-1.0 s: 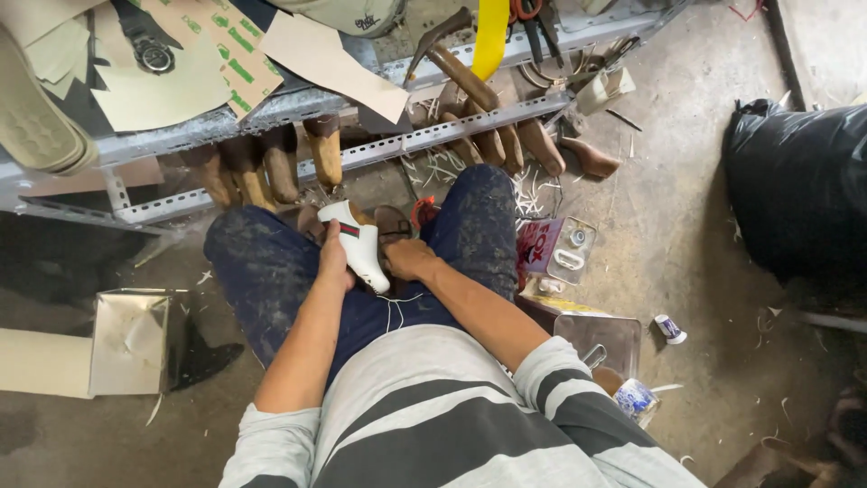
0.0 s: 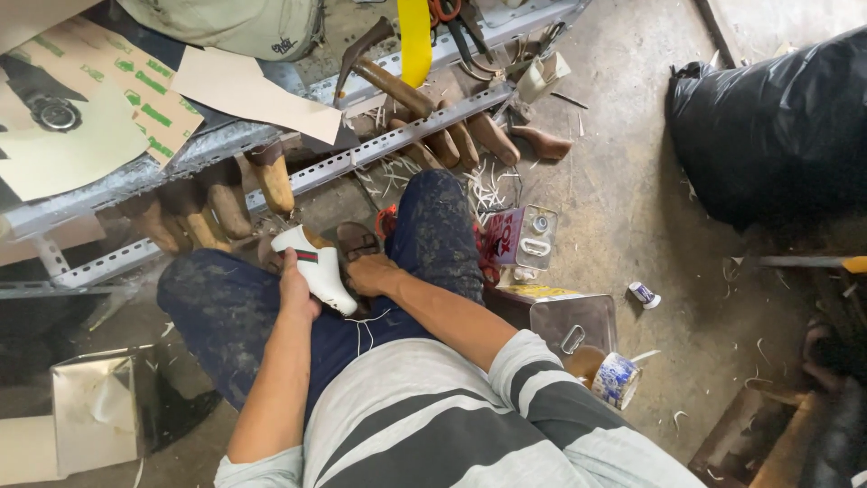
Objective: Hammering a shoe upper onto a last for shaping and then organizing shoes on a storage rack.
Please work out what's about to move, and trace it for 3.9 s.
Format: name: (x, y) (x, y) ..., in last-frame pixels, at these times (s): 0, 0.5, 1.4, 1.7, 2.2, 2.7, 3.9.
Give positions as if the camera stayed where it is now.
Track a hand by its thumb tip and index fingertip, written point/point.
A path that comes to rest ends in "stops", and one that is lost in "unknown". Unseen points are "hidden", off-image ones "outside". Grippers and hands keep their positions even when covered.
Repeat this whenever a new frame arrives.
white slip-on shoe with red and green stripe on a wooden last: (316, 270) (312, 270) (313, 269) (299, 266) (291, 276) (293, 276) (314, 272)
left hand: (291, 243)/(307, 249) (288, 245)/(304, 252) (289, 243)/(307, 247) (261, 255)/(300, 242) (232, 270)/(299, 243) (255, 263)/(291, 255) (286, 246)/(312, 253)
right hand: (349, 280)/(360, 281) (349, 280)/(359, 282) (350, 279)/(359, 280) (340, 265)/(337, 261) (321, 291)/(317, 260) (347, 248)/(350, 241) (336, 281)/(344, 281)

